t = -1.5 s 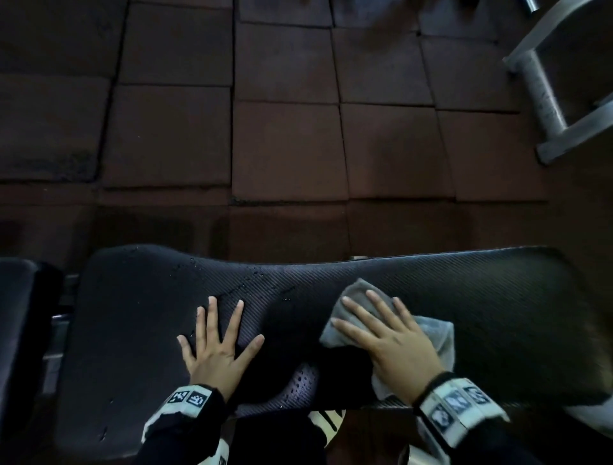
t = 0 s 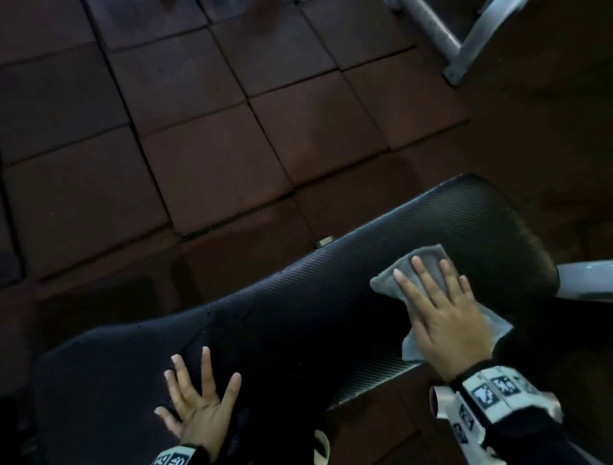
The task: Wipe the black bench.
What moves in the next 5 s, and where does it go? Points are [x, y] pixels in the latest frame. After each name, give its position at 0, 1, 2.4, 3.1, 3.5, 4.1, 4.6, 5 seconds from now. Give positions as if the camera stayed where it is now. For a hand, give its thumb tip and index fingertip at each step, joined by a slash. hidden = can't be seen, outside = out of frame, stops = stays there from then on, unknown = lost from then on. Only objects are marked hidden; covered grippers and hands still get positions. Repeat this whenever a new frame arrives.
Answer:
grey cleaning cloth: [433, 299] [397, 362] [477, 322] [344, 401] [267, 446] [331, 364] [280, 429] [297, 370]
right hand: [410, 309]/[401, 271] [371, 386]/[374, 341] [495, 322]/[530, 313] unknown

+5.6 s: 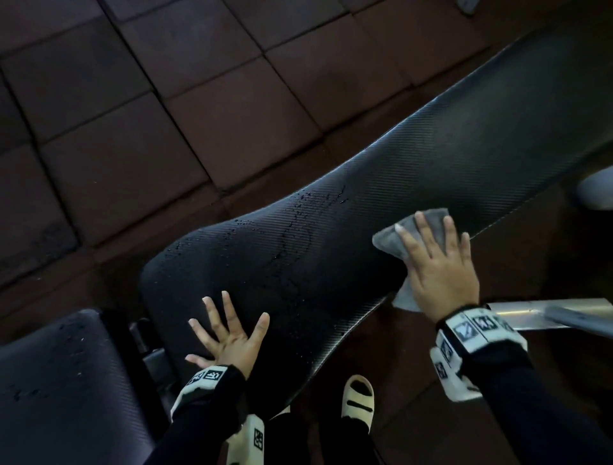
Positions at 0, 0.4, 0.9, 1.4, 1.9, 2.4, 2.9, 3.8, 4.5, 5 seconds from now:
grey cleaning cloth: [418, 251] [349, 297] [398, 208] [339, 276] [338, 202] [367, 250] [313, 248] [363, 175] [267, 223] [240, 266]
left hand: [271, 314]/[226, 291] [270, 314]/[227, 290] [269, 315]/[226, 292] [268, 315]/[227, 293] [265, 315]/[227, 291] [268, 315]/[227, 292] [267, 315]/[226, 292] [258, 312]/[221, 292] [263, 313]/[228, 301] [242, 349]/[202, 377]
right hand: [407, 259]/[401, 228] [336, 312]/[319, 283] [383, 205]/[387, 175] [320, 287]/[301, 263] [310, 202]/[308, 172] [353, 257]/[339, 229] [291, 257]/[273, 233] [345, 181]/[330, 170] [256, 223]/[232, 216] [239, 290]/[201, 298]

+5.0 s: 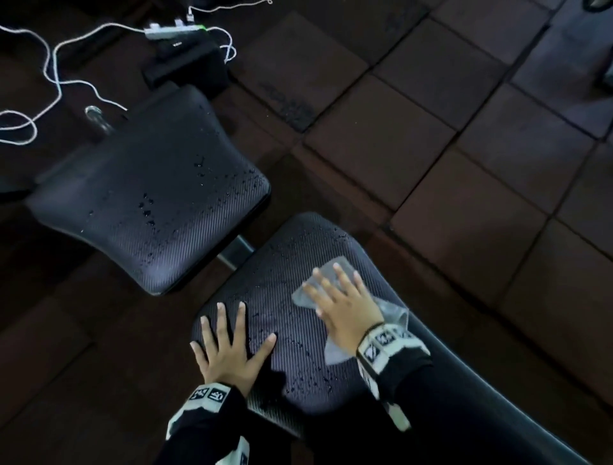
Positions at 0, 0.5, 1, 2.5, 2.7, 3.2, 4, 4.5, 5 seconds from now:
grey cleaning cloth: [345, 305] [374, 296] [369, 357] [340, 400] [342, 397] [261, 386] [262, 379] [315, 366] [270, 392]
left hand: [273, 338]/[238, 301] [267, 333]/[238, 300] [270, 333]/[239, 301] [391, 425]/[360, 380] [390, 387]/[362, 350] [280, 371]/[258, 344] [282, 362]/[262, 334] [341, 353]/[334, 322] [285, 373]/[264, 346]
right hand: [322, 311]/[305, 277] [372, 294]/[354, 261] [364, 377]/[331, 353] [403, 338]/[408, 305] [393, 339]/[406, 303] stops

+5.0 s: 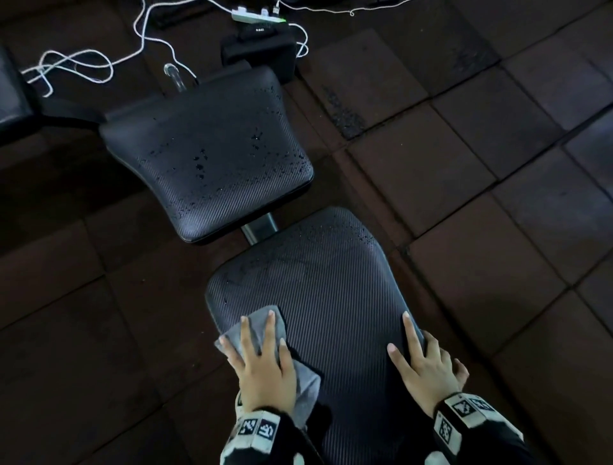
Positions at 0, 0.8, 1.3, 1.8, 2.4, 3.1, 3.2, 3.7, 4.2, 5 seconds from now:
grey cleaning cloth: [266, 357] [246, 327] [279, 286] [241, 287] [337, 281] [344, 248] [352, 266] [357, 314] [369, 303] [383, 274]
left hand: [285, 343]/[270, 315] [263, 324]/[259, 308] [301, 278]/[297, 250] [258, 290]/[253, 275] [359, 280]/[367, 256] [367, 242]/[371, 220] [375, 263]/[384, 240] [388, 308]/[381, 284] [284, 302]/[267, 271] [279, 300]/[255, 288]
right hand: [392, 344]/[412, 313] [395, 344]/[413, 312] [395, 345]/[411, 312] [396, 343]/[413, 310] [404, 347]/[413, 312] [401, 345]/[412, 313] [405, 346]/[413, 312] [401, 341]/[412, 311] [354, 329]/[357, 295] [379, 260]/[385, 243]

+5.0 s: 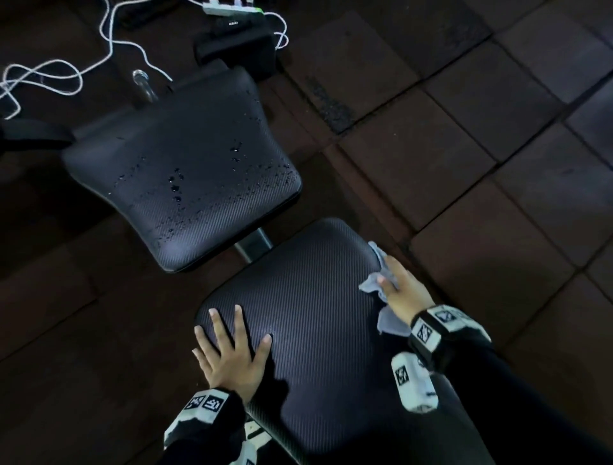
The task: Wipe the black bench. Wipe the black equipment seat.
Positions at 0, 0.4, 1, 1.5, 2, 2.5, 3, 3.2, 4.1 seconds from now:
grey cleaning cloth: [385, 290] [349, 242] [287, 248] [220, 296] [192, 337] [224, 353] [280, 442] [298, 455] hidden
left hand: [274, 330]/[248, 315] [264, 338]/[231, 307] [255, 347]/[230, 307] [238, 392]/[201, 364] [231, 400]/[214, 381] [220, 339]/[183, 330] [295, 431]/[248, 406] [320, 461]/[270, 404] unknown
right hand: [379, 276]/[385, 254] [344, 233]/[343, 213] [284, 242]/[274, 245] [215, 291]/[210, 291] [204, 366]/[187, 363] [274, 352]/[262, 319] [309, 356]/[301, 320] [308, 356]/[300, 320] unknown

